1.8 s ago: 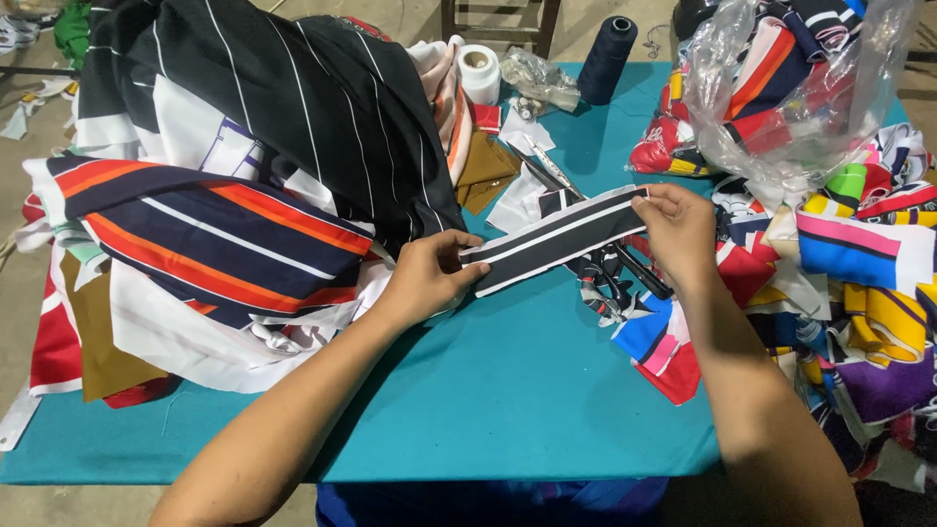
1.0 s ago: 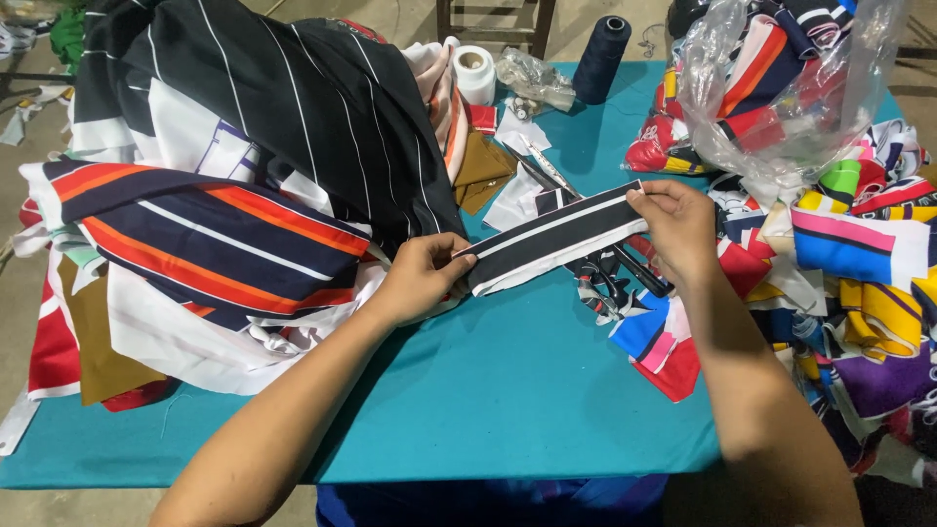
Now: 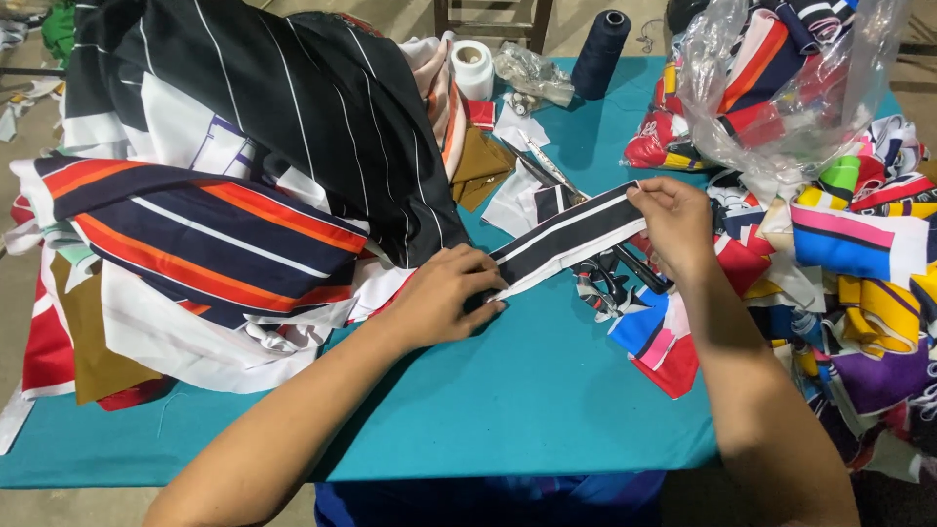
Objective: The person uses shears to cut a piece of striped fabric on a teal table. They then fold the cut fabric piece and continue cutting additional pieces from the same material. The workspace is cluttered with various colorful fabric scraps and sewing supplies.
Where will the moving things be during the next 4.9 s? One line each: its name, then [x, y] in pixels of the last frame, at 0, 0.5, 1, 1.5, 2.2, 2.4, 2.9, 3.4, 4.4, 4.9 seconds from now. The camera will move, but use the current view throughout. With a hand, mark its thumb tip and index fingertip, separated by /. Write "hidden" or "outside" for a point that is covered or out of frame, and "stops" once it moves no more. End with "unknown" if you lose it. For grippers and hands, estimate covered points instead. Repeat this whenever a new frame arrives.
narrow black-and-white striped fabric strip: [564, 242] [562, 242] [562, 241] [568, 248] [505, 299] [507, 299] [518, 289] [509, 262] [515, 266] [512, 258]
left hand: [499, 306]/[501, 292] [500, 306]/[499, 293] [482, 298]/[492, 296] [507, 325]/[510, 326] [479, 279]/[488, 285] [482, 271]/[489, 270] [499, 305]/[503, 280] [470, 264]/[477, 256] [487, 273]/[491, 266] [477, 259]/[479, 251]
right hand: [632, 191]/[632, 185] [634, 192]/[634, 189] [636, 193]/[634, 191] [637, 191]/[634, 187] [507, 274]/[500, 272] [518, 262]/[514, 254] [541, 258]/[539, 250] [546, 249]/[544, 243] [539, 260]/[531, 253] [544, 251]/[541, 249]

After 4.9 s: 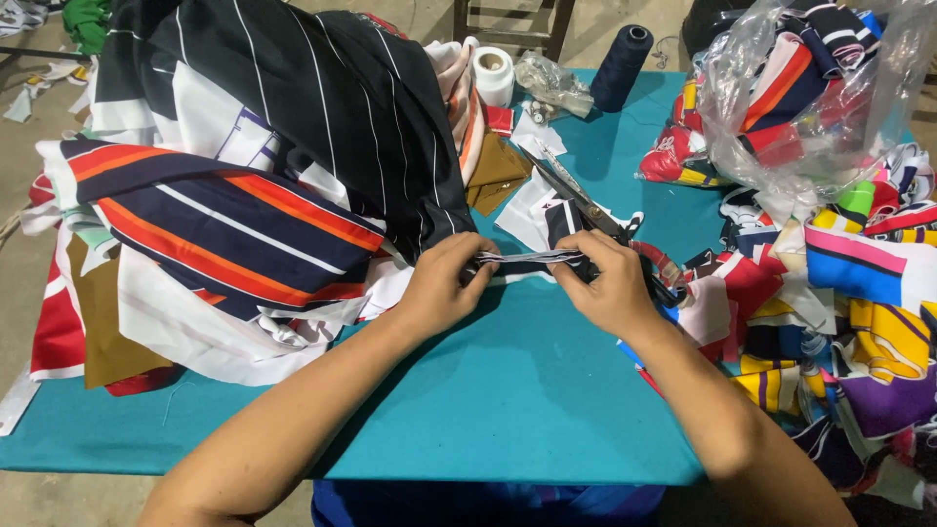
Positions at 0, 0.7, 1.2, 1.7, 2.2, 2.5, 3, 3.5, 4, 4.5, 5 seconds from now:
narrow black-and-white striped fabric strip: [527, 263] [531, 276] [537, 288] [525, 263] [535, 272] [534, 273] [533, 275] [529, 275] [537, 272] [522, 300] [511, 292]
left hand: [492, 262]/[495, 254] [509, 277]/[519, 272] [541, 320]/[507, 237] [490, 264]/[500, 264] [508, 292]/[511, 281] [503, 284]/[511, 274] [500, 282]/[502, 267] [490, 272]/[497, 263] [501, 285]/[505, 277] [517, 300]/[517, 285] [509, 281]/[519, 275]
right hand: [559, 258]/[557, 256] [522, 289]/[529, 237] [529, 287]/[523, 270] [554, 265]/[551, 253] [572, 266]/[555, 260] [574, 267]/[561, 264] [561, 272]/[552, 267] [561, 280]/[552, 277] [578, 264]/[566, 260] [534, 280]/[535, 273] [535, 282]/[532, 266]

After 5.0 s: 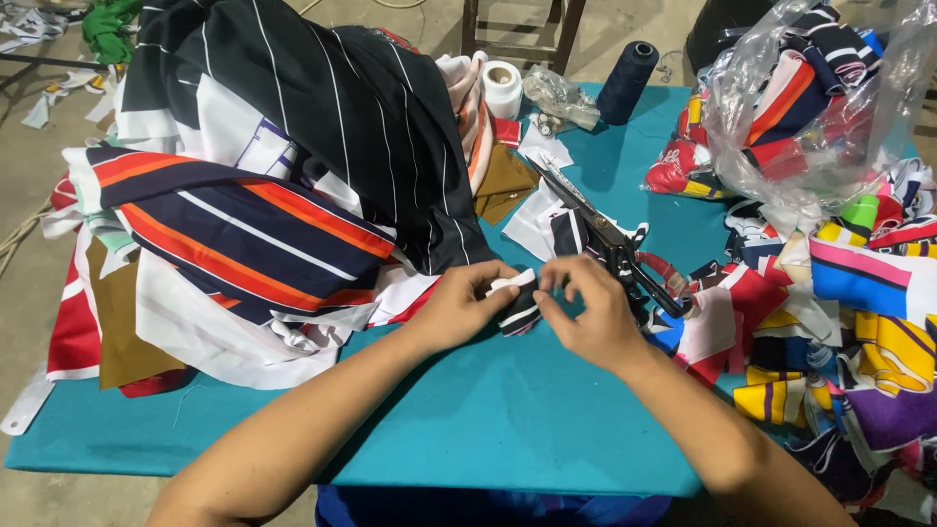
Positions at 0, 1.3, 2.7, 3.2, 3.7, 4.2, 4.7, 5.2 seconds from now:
narrow black-and-white striped fabric strip: [518, 300] [535, 293] [528, 296] [528, 298] [530, 290] [528, 288] [532, 280] [531, 278]
left hand: [516, 289]/[525, 284] [522, 290]/[528, 292] [511, 295]/[519, 285] [503, 286]/[519, 285] [514, 296]/[516, 282] [510, 288]/[518, 280] [515, 282]/[500, 265] [516, 282]/[505, 278]
right hand: [542, 291]/[539, 275] [539, 291]/[547, 296] [533, 300]/[521, 284] [549, 293]/[526, 292] [533, 296]/[528, 271] [532, 293]/[522, 284] [532, 293]/[548, 276] [540, 286]/[561, 287]

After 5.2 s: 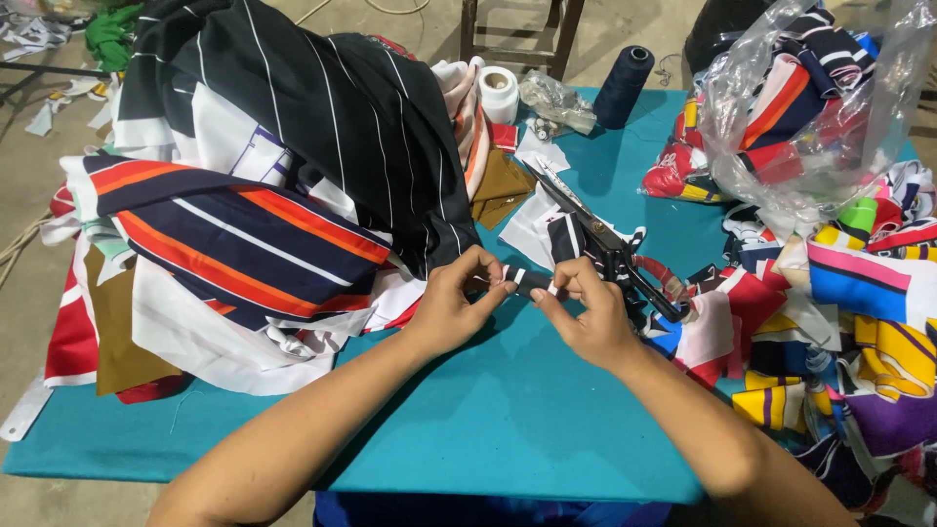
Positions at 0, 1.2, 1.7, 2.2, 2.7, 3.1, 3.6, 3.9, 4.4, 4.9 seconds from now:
narrow black-and-white striped fabric strip: [529, 281] [596, 241] [638, 293] [807, 51] stops
wide black-and-white striped fabric piece: [571, 239] [571, 239] [571, 239] [571, 239] [571, 239] [604, 243] [607, 251] [608, 261] [587, 296] [574, 269]
large black tailor's shears: [603, 234] [603, 234] [603, 234] [603, 234] [609, 238] [641, 206] [646, 205] [639, 206] [631, 217] [632, 216]
left hand: [511, 286]/[500, 281] [603, 239]/[601, 240] [588, 227]/[591, 227] [601, 264]/[601, 251] [591, 272]/[588, 255] [590, 279]/[590, 241] [597, 292]/[595, 265] [601, 316]/[607, 312] [556, 248]/[562, 238] [537, 237]/[552, 219]
right hand: [536, 290]/[557, 290] [607, 244]/[614, 234] [657, 325]/[676, 347] [673, 306]/[689, 289] [597, 267]/[627, 234] [646, 230]/[664, 214] [653, 228]/[670, 216] [653, 226]/[665, 219] [646, 232]/[653, 224] [647, 230]/[654, 224]

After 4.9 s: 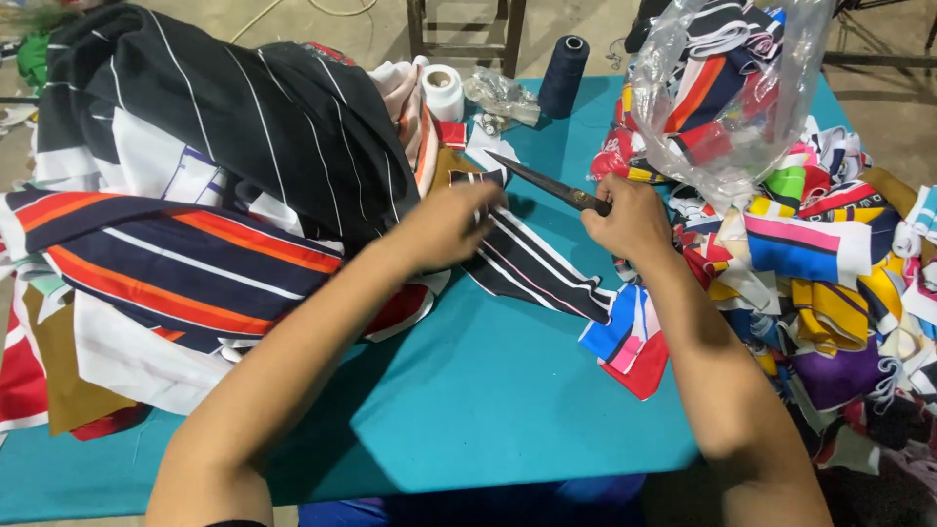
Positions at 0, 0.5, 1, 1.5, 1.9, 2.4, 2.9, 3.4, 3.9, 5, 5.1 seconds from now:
wide black-and-white striped fabric piece: [524, 256] [526, 265] [517, 278] [517, 278] [517, 278] [511, 260] [509, 268] [504, 251] [500, 237] [495, 246] [498, 249]
large black tailor's shears: [580, 199] [542, 227] [471, 227] [460, 227] [479, 239] [551, 162] [546, 165] [564, 164] [554, 164] stops
left hand: [487, 228]/[500, 210] [516, 276]/[503, 269] [471, 206]/[484, 229] [479, 205]/[488, 227] [488, 234]/[504, 235] [514, 292]/[500, 235] [476, 249]/[473, 224] [489, 219]/[473, 185] [490, 233]/[477, 226] [477, 326]/[488, 273] [477, 326]/[485, 295]
right hand: [596, 212]/[602, 205] [561, 232]/[560, 214] [536, 237]/[528, 216] [541, 258]/[525, 193] [554, 266]/[531, 220] [544, 235]/[558, 199] [519, 233]/[553, 201] [535, 229]/[571, 191] stops

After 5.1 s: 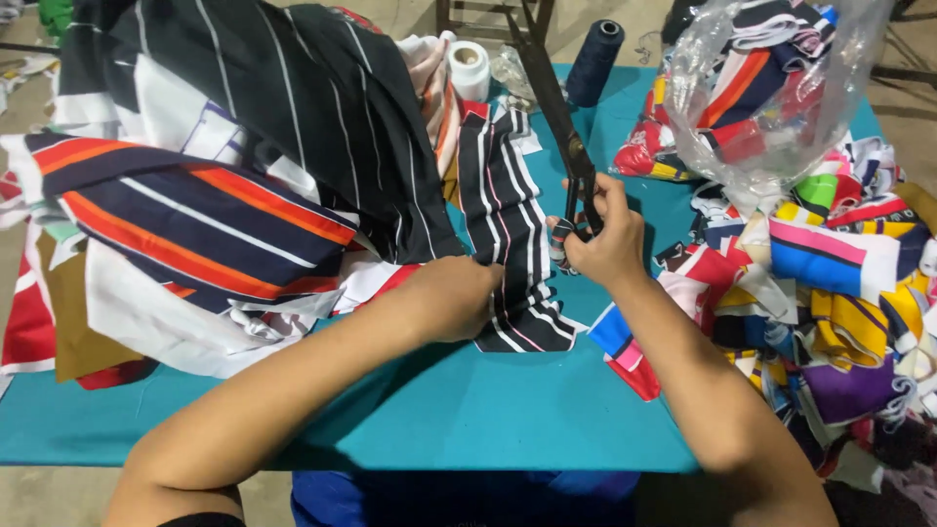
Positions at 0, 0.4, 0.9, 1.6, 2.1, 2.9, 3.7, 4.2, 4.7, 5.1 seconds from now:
wide black-and-white striped fabric piece: [509, 234] [513, 239] [527, 306] [514, 228] [499, 165] [498, 148] [493, 160] [487, 157] [482, 145] [480, 128]
large black tailor's shears: [575, 152] [571, 153] [576, 151] [580, 146] [579, 148] [577, 148] [573, 150] [575, 140] [551, 229] [548, 266]
left hand: [482, 311]/[492, 280] [561, 383]/[564, 382] [496, 169]/[495, 147] [525, 233]/[519, 198] [517, 231]/[511, 207] [506, 224]/[492, 156] [513, 232]/[540, 233] [505, 237]/[536, 249] [480, 213]/[511, 200] [468, 172]/[466, 141]
right hand: [552, 216]/[584, 180] [550, 221]/[581, 184] [552, 216]/[584, 182] [555, 213]/[586, 175] [555, 215]/[586, 176] [553, 213]/[585, 176] [555, 218]/[583, 176] [542, 211]/[566, 176] [600, 247]/[534, 248] [599, 295]/[542, 310]

